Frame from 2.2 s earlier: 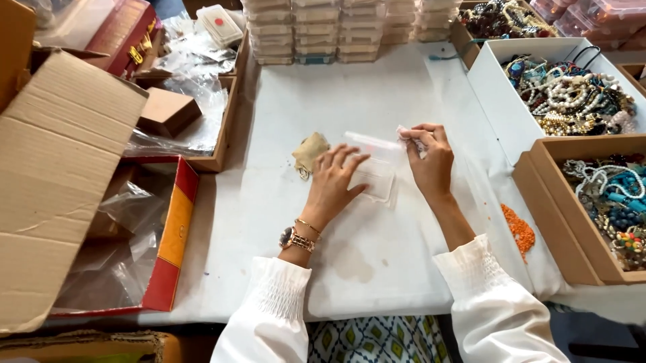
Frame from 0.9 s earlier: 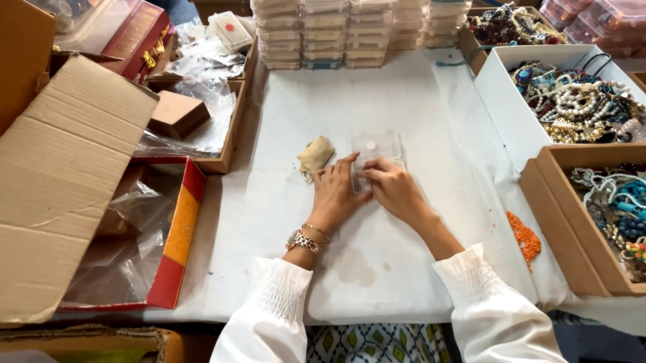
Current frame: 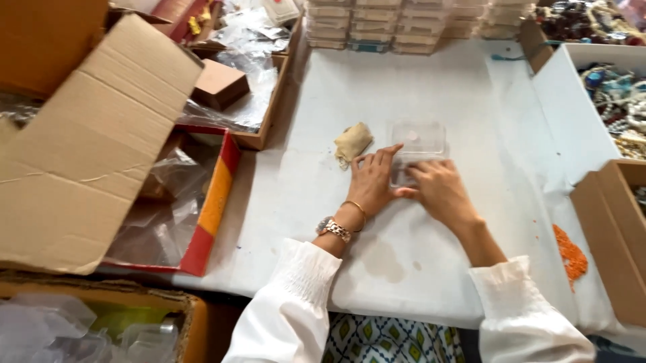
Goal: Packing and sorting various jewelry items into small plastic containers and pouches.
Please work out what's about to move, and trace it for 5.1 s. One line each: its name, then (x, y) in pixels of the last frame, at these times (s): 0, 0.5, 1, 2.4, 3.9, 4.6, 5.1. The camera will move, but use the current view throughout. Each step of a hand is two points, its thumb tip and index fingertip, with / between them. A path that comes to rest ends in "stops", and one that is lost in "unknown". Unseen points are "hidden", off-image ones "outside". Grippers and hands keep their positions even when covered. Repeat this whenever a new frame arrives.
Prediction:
right hand: (399, 189)/(409, 171) (404, 183)/(415, 172) (399, 187)/(412, 176) (386, 201)/(394, 184) (391, 188)/(406, 170) (393, 186)/(414, 182) (390, 187)/(401, 168)

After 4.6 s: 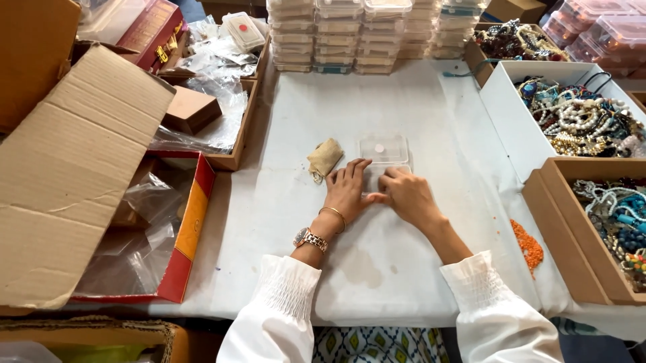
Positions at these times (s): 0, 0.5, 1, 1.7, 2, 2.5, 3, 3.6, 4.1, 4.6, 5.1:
right hand: (367, 195)/(387, 190) (365, 196)/(374, 178) (357, 207)/(368, 184) (361, 202)/(368, 188) (370, 193)/(381, 181) (366, 200)/(370, 182) (364, 197)/(378, 192) (372, 189)/(394, 191) (358, 201)/(364, 180) (369, 188)/(394, 187) (357, 200)/(370, 191)

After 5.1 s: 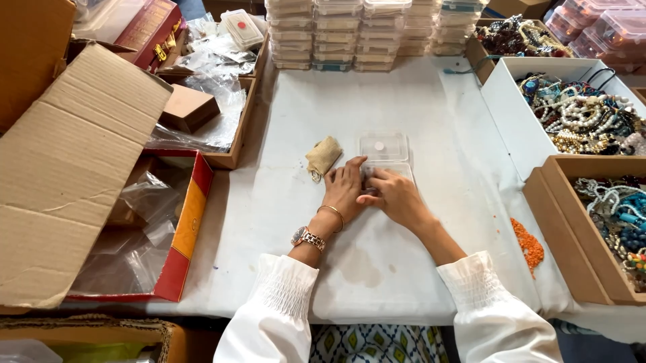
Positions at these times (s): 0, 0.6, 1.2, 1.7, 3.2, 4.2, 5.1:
beige drawstring pouch: (323, 155) (323, 155) hidden hidden (362, 150) (379, 156) (382, 164)
pale pink cloth: (368, 180) (367, 175) (392, 156) (415, 139) (461, 148) stops
left hand: (372, 194)/(362, 156) (371, 191)/(363, 157) (377, 195)/(362, 157) (383, 195)/(362, 156) (359, 157)/(350, 144) (366, 164)/(356, 142) (370, 163)/(370, 155)
right hand: (357, 199)/(370, 190) (357, 196)/(363, 179) (367, 193)/(388, 189) (405, 150)/(406, 144) (385, 165)/(388, 151) (400, 157)/(394, 144) (397, 165)/(395, 156)

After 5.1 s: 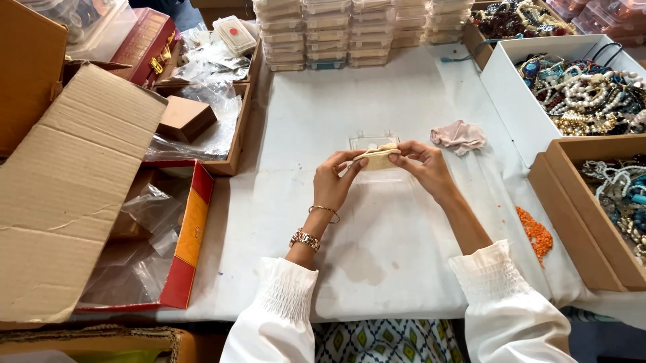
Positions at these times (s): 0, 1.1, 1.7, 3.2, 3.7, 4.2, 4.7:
beige drawstring pouch: (378, 158) (381, 180) stops
left hand: (364, 158)/(364, 150) (366, 175)/(363, 169) (366, 177)/(363, 176) (344, 153)/(340, 147) (354, 165)/(350, 153) (355, 173)/(352, 154) (352, 165)/(348, 153)
right hand: (392, 158)/(390, 149) (389, 171)/(402, 168) (394, 167)/(398, 165) (402, 165)/(400, 147) (408, 162)/(396, 159) (399, 165)/(394, 154) (406, 154)/(407, 145)

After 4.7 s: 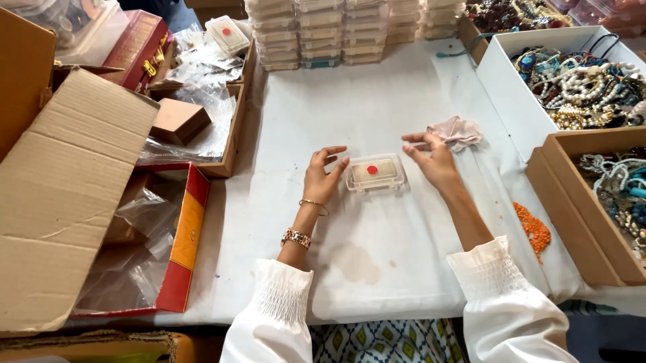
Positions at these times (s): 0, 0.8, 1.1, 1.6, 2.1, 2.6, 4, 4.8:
clear plastic hinged box with red sticker: (374, 172) (382, 165) (380, 161) (383, 158) (376, 161) stops
pale pink cloth: (457, 132) (422, 135) (361, 176) (360, 177) (364, 172) stops
left hand: (349, 160)/(345, 148) (376, 194)/(365, 157) (371, 193)/(352, 150) (369, 189)/(360, 157) stops
right hand: (404, 148)/(404, 139) (423, 142)/(423, 132) (370, 181)/(361, 174) (365, 180)/(359, 173) (376, 171)/(366, 162) stops

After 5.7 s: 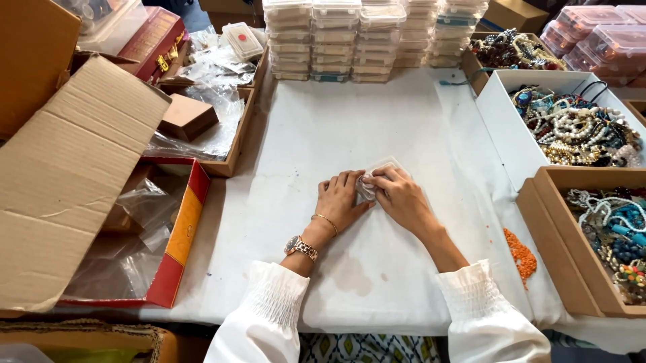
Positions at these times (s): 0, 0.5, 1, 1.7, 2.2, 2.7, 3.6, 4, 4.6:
pale pink cloth: (367, 186) (391, 170) (382, 170) (378, 187) (385, 182) (395, 182) (375, 178) (361, 190) (360, 185)
right hand: (377, 188)/(368, 179) (393, 180)/(384, 170) (382, 177)/(376, 170) (380, 185)/(379, 182) (388, 182)/(388, 181) (394, 183)/(393, 181) (379, 182)/(372, 175) (368, 191)/(362, 181) (364, 190)/(359, 180)

